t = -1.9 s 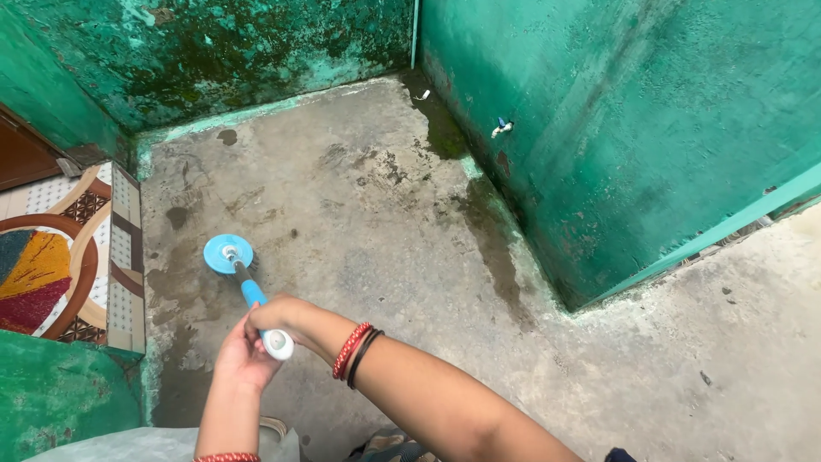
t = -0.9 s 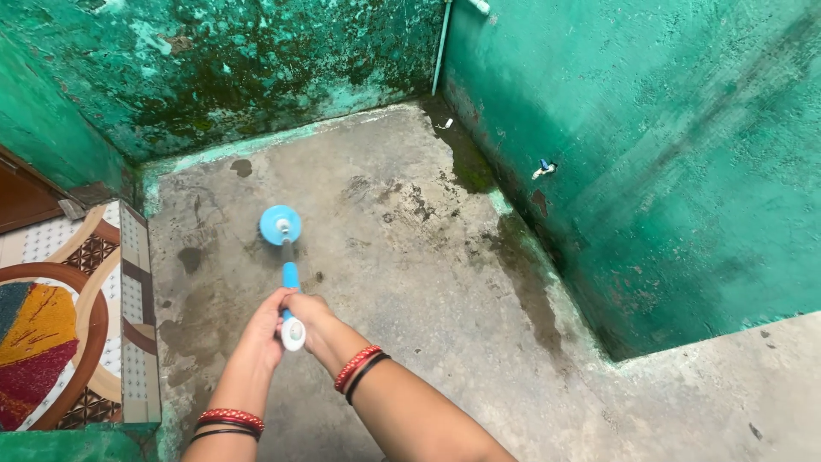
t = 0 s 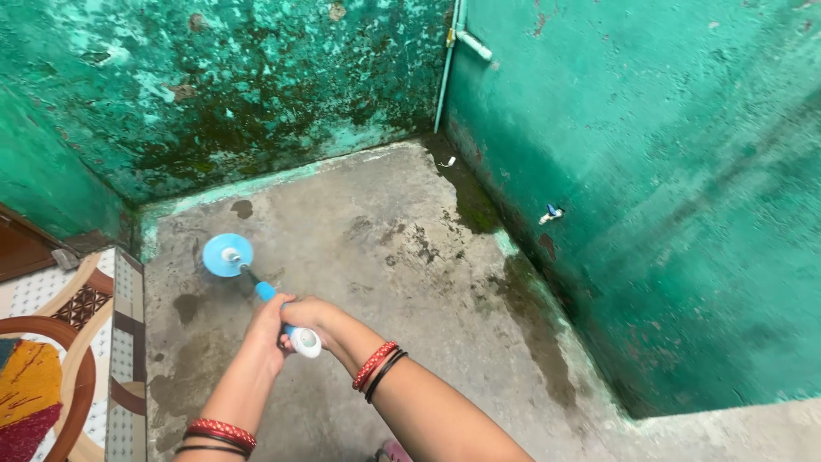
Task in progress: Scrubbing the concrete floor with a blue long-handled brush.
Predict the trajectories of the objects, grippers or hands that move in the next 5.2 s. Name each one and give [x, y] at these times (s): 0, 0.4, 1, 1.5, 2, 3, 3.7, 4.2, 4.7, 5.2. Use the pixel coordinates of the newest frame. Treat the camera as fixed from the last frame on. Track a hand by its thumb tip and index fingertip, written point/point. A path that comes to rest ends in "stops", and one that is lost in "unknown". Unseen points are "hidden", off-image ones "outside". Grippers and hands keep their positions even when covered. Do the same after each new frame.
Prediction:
blue long-handled scrub brush: [258, 284] [272, 223] [410, 206] [254, 242] [242, 201] [219, 220] [341, 180] [366, 219] [221, 208] [302, 204]
left hand: [290, 296]/[290, 311] [304, 237]/[303, 248] [372, 212]/[367, 219] [289, 251]/[290, 271] [247, 232]/[250, 243] [241, 234]/[253, 254] [244, 176]/[212, 138] [276, 135]/[250, 91] [272, 214]/[227, 217] [291, 207]/[281, 221]
right hand: [279, 323]/[277, 329] [292, 260]/[292, 265] [387, 247]/[402, 242] [275, 287]/[290, 279] [245, 251]/[263, 247] [220, 257]/[226, 259] [334, 220]/[339, 222] [364, 266]/[373, 266] [249, 232]/[251, 238] [275, 220]/[276, 226]

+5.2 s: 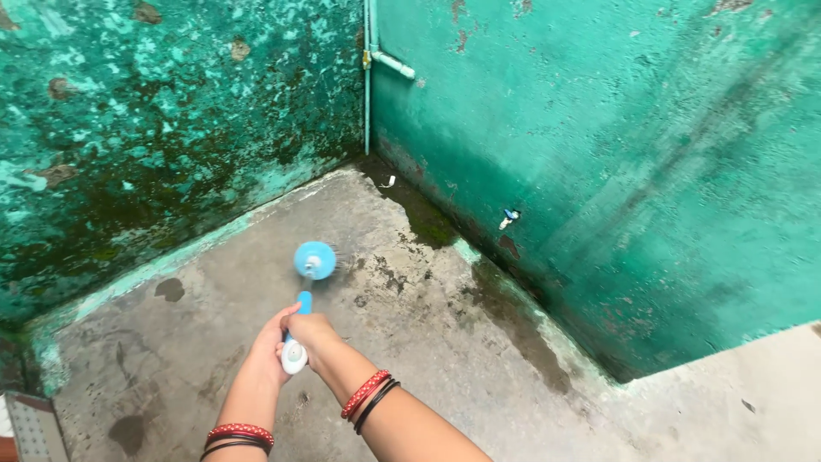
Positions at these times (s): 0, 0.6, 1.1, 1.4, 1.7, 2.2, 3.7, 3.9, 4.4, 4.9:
blue long-handled scrub brush: [305, 294] [210, 317] [176, 361] [301, 327] [350, 324] [185, 380] [137, 447] outside outside outside
left hand: [294, 302]/[287, 323] [223, 333]/[225, 351] [204, 363]/[216, 373] [291, 352]/[281, 369] [328, 359]/[324, 373] [221, 387]/[213, 407] [196, 444]/[201, 452] outside outside outside
right hand: [280, 324]/[282, 329] [216, 357]/[221, 364] [205, 385]/[210, 391] [277, 374]/[279, 379] [311, 372]/[313, 381] [207, 421]/[209, 426] outside outside outside outside

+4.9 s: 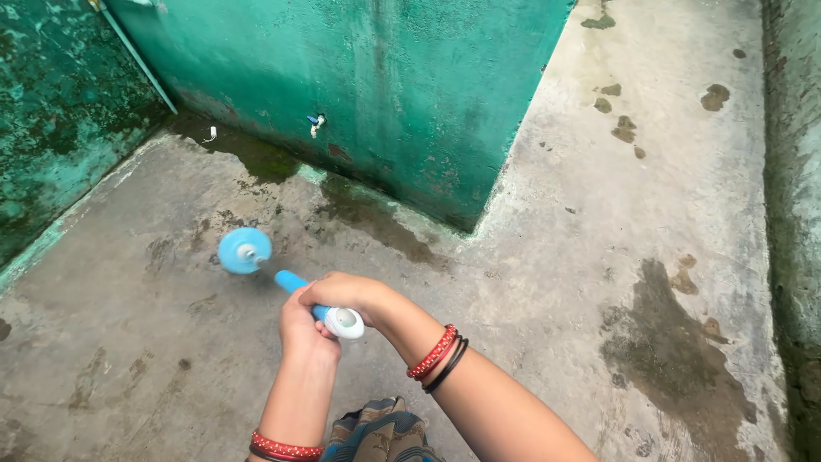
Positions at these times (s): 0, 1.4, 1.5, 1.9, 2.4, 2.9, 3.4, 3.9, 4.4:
blue long-handled scrub brush: [280, 276] [381, 289] [357, 296] [311, 356] [515, 287] [689, 297] [736, 400] [638, 272] [758, 342]
left hand: [310, 280]/[317, 290] [397, 329]/[400, 338] [386, 323]/[385, 334] [351, 339]/[366, 335] [507, 300]/[509, 307] [670, 346]/[662, 353] [693, 414]/[699, 434] [614, 289]/[612, 297] [715, 354]/[710, 366]
right hand: [304, 301]/[305, 311] [379, 349]/[381, 351] [371, 347]/[368, 352] [358, 354]/[361, 359] [505, 307]/[501, 314] [669, 348]/[661, 346] [679, 391]/[669, 398] [626, 295]/[622, 292] [711, 333]/[707, 337]

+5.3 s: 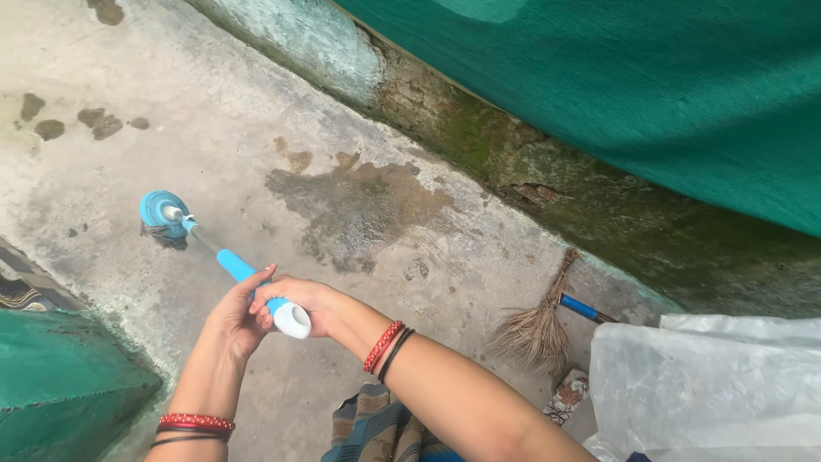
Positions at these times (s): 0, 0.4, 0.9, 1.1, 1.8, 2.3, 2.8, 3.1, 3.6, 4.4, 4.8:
blue long-handled scrub brush: [219, 253] [287, 211] [354, 197] [265, 172] [144, 206] [160, 193] [119, 56] [158, 90] [201, 143] outside [275, 72]
left hand: [271, 269]/[271, 284] [314, 257]/[318, 260] [338, 238]/[347, 235] [291, 201]/[299, 204] [215, 228]/[216, 229] [207, 192]/[221, 194] [170, 100]/[175, 102] [217, 128]/[224, 132] [243, 151]/[259, 151] [201, 37]/[210, 52] [264, 108]/[271, 117]
right hand: [255, 303]/[256, 303] [284, 294]/[292, 268] [291, 248]/[295, 246] [271, 218]/[272, 220] [192, 234]/[219, 204] [193, 179]/[199, 186] [162, 108]/[166, 83] [203, 114]/[202, 101] [228, 129]/[232, 131] [171, 60]/[177, 62] [213, 98]/[215, 103]

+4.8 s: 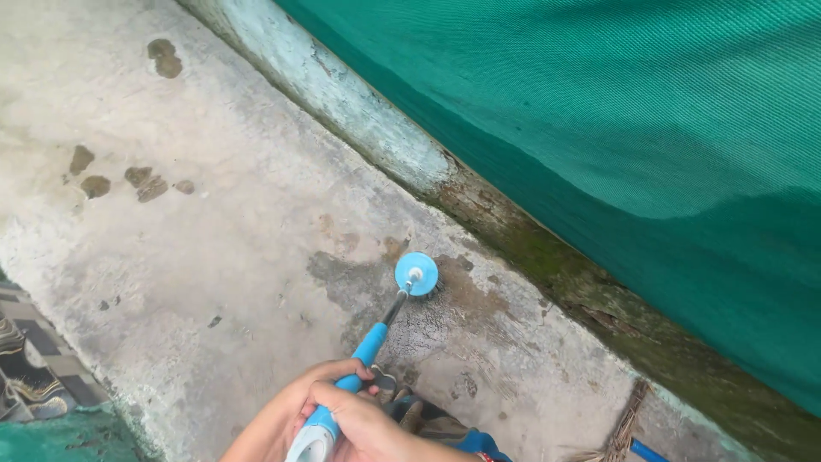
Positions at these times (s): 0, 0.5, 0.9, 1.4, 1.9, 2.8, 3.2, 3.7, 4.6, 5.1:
blue long-handled scrub brush: [382, 325] [227, 278] [122, 228] [260, 166] [168, 132] [297, 331] [246, 275] [173, 115] [234, 175] [172, 60]
left hand: [362, 374]/[368, 379] [260, 309]/[266, 317] [170, 281]/[181, 289] [209, 219]/[234, 213] [218, 153]/[227, 162] [333, 298]/[347, 298] [288, 253]/[300, 251] [234, 145]/[241, 152] [284, 173]/[297, 174] [227, 110]/[232, 113]
right hand: [306, 396]/[309, 408] [238, 343]/[245, 343] [130, 320]/[134, 321] [192, 249]/[194, 255] [204, 167]/[213, 166] [353, 278]/[349, 287] [302, 253]/[305, 258] [234, 165]/[242, 146] [281, 170]/[285, 173] [210, 129]/[216, 122]

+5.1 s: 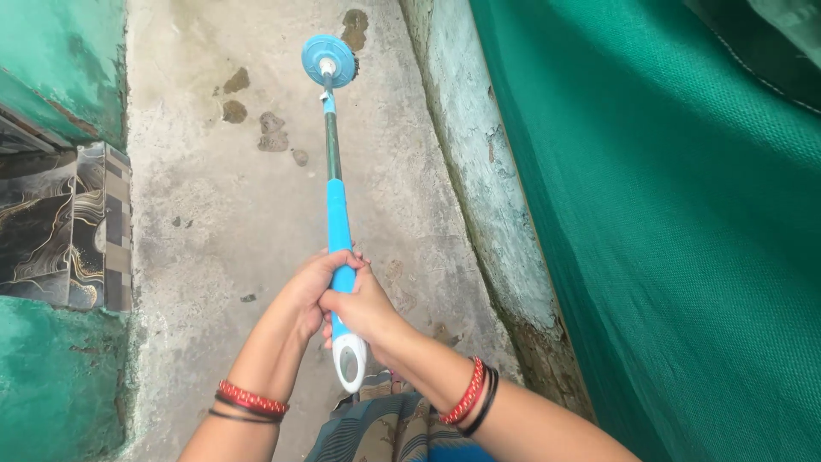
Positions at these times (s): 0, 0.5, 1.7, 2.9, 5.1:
blue long-handled scrub brush: [335, 182] [408, 302] [298, 304] [286, 185] [197, 183]
left hand: [356, 260]/[359, 257] [431, 369]/[434, 383] [337, 325]/[343, 335] [321, 217]/[331, 227] unknown
right hand: [323, 300]/[336, 273] [401, 407]/[403, 396] [343, 401]/[347, 352] [342, 263]/[348, 215] [249, 172]/[254, 169]

